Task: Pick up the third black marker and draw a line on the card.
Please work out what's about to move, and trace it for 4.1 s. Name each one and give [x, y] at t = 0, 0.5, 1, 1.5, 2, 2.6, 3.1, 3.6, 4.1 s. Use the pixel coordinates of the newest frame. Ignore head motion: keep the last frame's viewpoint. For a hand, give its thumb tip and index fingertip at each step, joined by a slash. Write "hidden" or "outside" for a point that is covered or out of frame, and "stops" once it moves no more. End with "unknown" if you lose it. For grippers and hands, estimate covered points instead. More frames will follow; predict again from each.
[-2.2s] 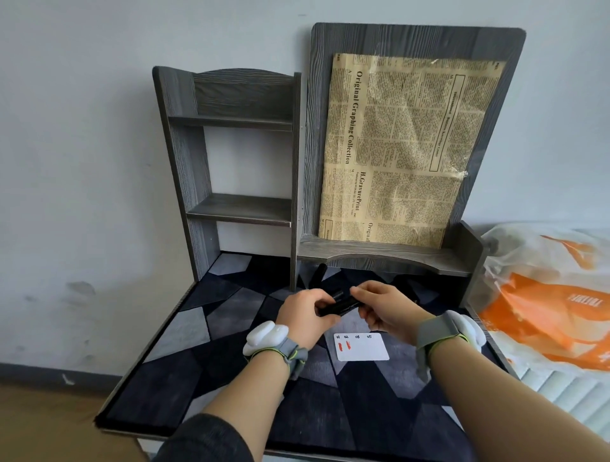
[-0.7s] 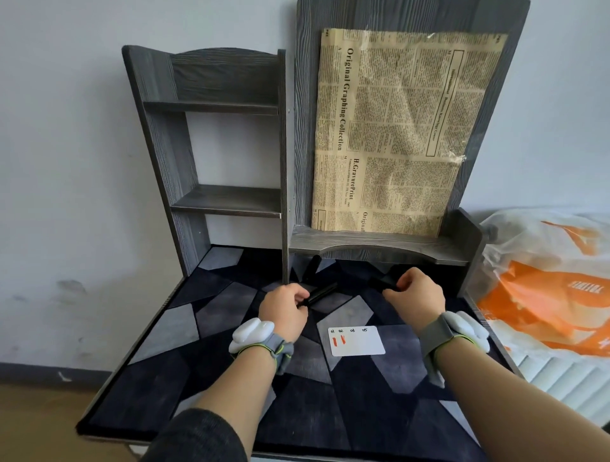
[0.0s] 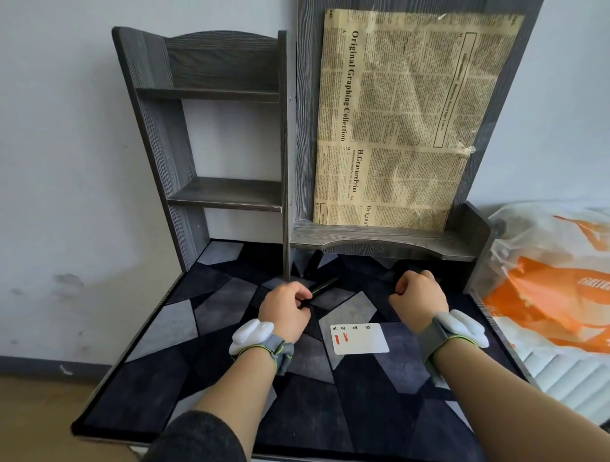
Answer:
black lipstick-style marker: [321, 289] [321, 289] [321, 288] [328, 285] [350, 276] [342, 295] [334, 294] [333, 298] [318, 298]
left hand: [306, 307]/[313, 295] [302, 305]/[310, 296] [305, 299]/[301, 286] [298, 301]/[303, 293] [299, 311]/[306, 301] [335, 303]/[331, 287] [344, 298]/[329, 292] [348, 303]/[334, 290] [335, 306]/[314, 295]
right hand: [396, 295]/[398, 290] [385, 291]/[381, 287] [344, 285]/[318, 269] [339, 288]/[324, 276] [354, 287]/[349, 271] [347, 301]/[342, 287] [340, 294]/[337, 290] [341, 297]/[335, 293] [356, 286]/[351, 282]

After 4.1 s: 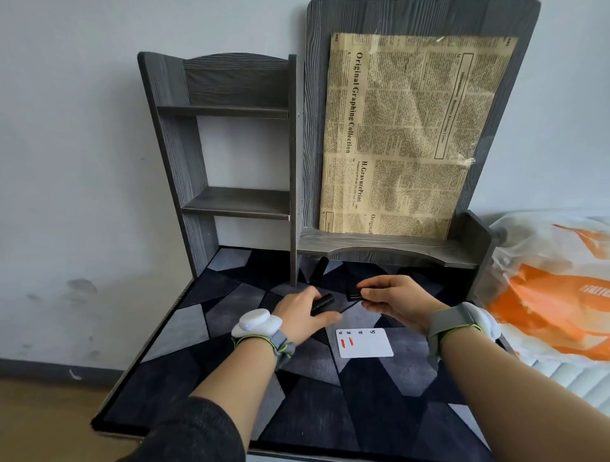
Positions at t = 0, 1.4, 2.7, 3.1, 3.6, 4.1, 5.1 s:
black lipstick-style marker: [324, 303] [344, 284] [353, 284] [360, 282] [378, 307] [376, 321] [374, 327]
left hand: [341, 311]/[321, 300] [346, 288]/[339, 274] [351, 280]/[342, 274] [351, 296]/[340, 267] [348, 342]/[334, 310] [358, 354]/[349, 324] [359, 355]/[349, 324]
right hand: [361, 292]/[356, 288] [355, 286]/[350, 287] [355, 278]/[345, 278] [358, 274]/[355, 280] [373, 301]/[377, 305] [375, 321]/[370, 317] [370, 324]/[367, 322]

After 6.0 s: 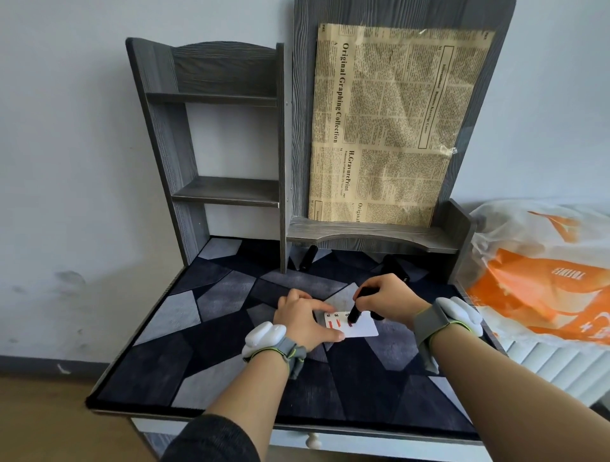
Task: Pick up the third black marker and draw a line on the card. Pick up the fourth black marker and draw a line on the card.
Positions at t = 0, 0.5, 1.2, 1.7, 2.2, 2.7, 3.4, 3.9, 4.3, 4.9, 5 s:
black lipstick-style marker: [359, 307] [362, 291] [357, 282] [350, 280] [345, 276] [346, 272] [341, 272] [342, 271] [341, 272] [339, 284] [339, 285]
left hand: [346, 335]/[337, 307] [346, 335]/[336, 306] [342, 297]/[334, 274] [347, 282]/[345, 270] [350, 286]/[338, 270] [343, 276]/[340, 268] [350, 274]/[345, 269] [344, 271]/[340, 263] [343, 269]/[339, 263] [333, 282]/[323, 270] [336, 285]/[325, 270]
right hand: [358, 303]/[356, 302] [363, 287]/[362, 284] [357, 266]/[353, 281] [349, 264]/[352, 283] [347, 262]/[349, 279] [345, 260]/[346, 281] [363, 257]/[359, 255] [352, 252]/[340, 265] [349, 259]/[333, 270] [351, 280]/[343, 286] [352, 282]/[346, 284]

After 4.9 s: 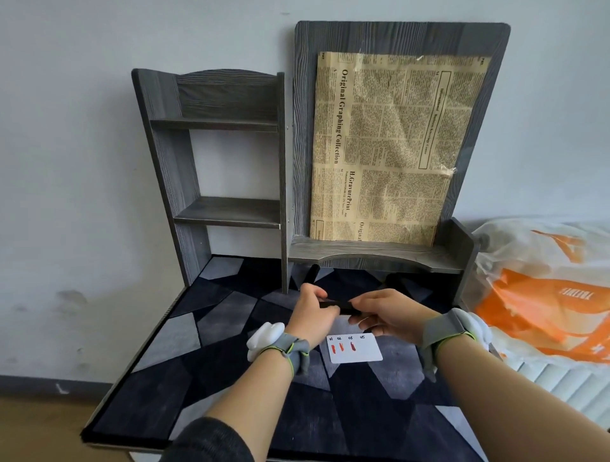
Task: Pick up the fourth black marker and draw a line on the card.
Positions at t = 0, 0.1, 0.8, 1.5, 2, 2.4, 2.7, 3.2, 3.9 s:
black lipstick-style marker: [341, 307] [341, 307] [383, 282] hidden hidden hidden hidden hidden hidden
black lipstick-style marker: [311, 274] [311, 274] [311, 274] [307, 270] [319, 285] [333, 290] [342, 286] [344, 295] [342, 298]
left hand: [335, 304]/[325, 292] [338, 307]/[327, 292] [311, 305]/[311, 292] [310, 293]/[316, 276] [320, 296]/[311, 283] [340, 300]/[333, 285] [348, 295]/[339, 284] [341, 296]/[338, 307] [339, 294]/[335, 307]
right hand: [353, 303]/[345, 308] [355, 304]/[349, 306] [377, 285]/[373, 271] [368, 290]/[364, 288] [369, 289]/[363, 289] [341, 277]/[344, 289] [351, 269]/[353, 284] [349, 276]/[349, 290] [351, 277]/[344, 289]

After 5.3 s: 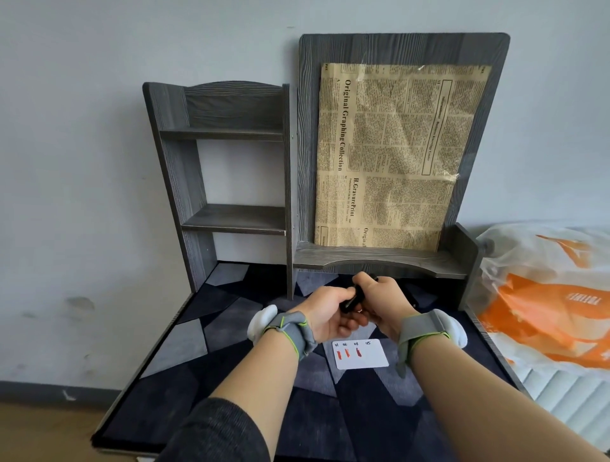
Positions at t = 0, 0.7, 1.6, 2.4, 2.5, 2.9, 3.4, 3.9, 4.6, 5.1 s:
black lipstick-style marker: [353, 299] [352, 302] [343, 303] [346, 282] [347, 283] [355, 285] [358, 285] [380, 288] [381, 331] [378, 337]
left hand: [353, 290]/[357, 309] [352, 294]/[359, 317] [344, 301]/[345, 295] [349, 283]/[344, 275] [351, 284]/[346, 275] [355, 286]/[351, 274] [355, 286]/[351, 275] [343, 333]/[335, 308] [360, 367]/[352, 336] [360, 368]/[351, 335]
right hand: [354, 278]/[357, 293] [355, 284]/[355, 298] [376, 279]/[375, 291] [353, 283]/[349, 290] [354, 280]/[354, 290] [358, 276]/[351, 295] [362, 270]/[353, 295] [383, 278]/[381, 285] [378, 320]/[387, 332] [373, 326]/[385, 336]

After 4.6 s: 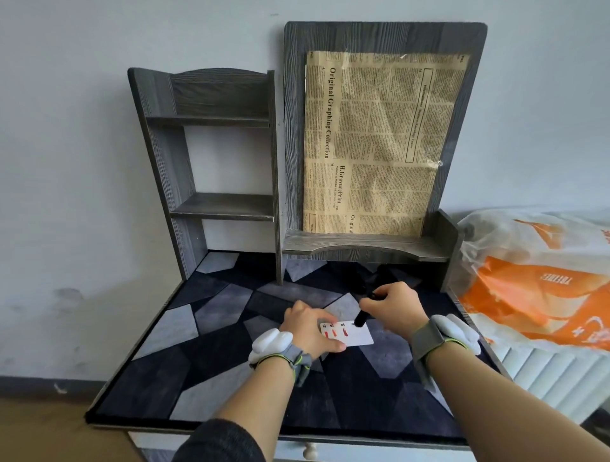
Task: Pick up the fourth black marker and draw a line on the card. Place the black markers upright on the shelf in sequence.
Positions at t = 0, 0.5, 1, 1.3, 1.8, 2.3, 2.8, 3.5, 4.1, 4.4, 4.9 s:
black lipstick-style marker: [366, 311] [363, 317] [363, 318] [365, 310] [355, 296] [349, 273] [344, 275] [336, 269] [326, 282] [338, 290] [342, 291]
left hand: [345, 345]/[339, 317] [346, 345]/[338, 316] [345, 345]/[337, 315] [345, 346]/[337, 316] [346, 332]/[331, 304] [345, 283]/[339, 273] [344, 276]/[339, 267] [335, 267]/[334, 261] [331, 279]/[326, 276] [343, 297]/[339, 288] [342, 304]/[336, 289]
right hand: [363, 301]/[372, 312] [359, 307]/[370, 316] [359, 308]/[370, 318] [363, 298]/[369, 310] [364, 293]/[364, 294] [354, 266]/[342, 283] [350, 268]/[341, 287] [348, 267]/[342, 280] [368, 278]/[362, 277] [364, 264]/[359, 271] [350, 273]/[346, 274]

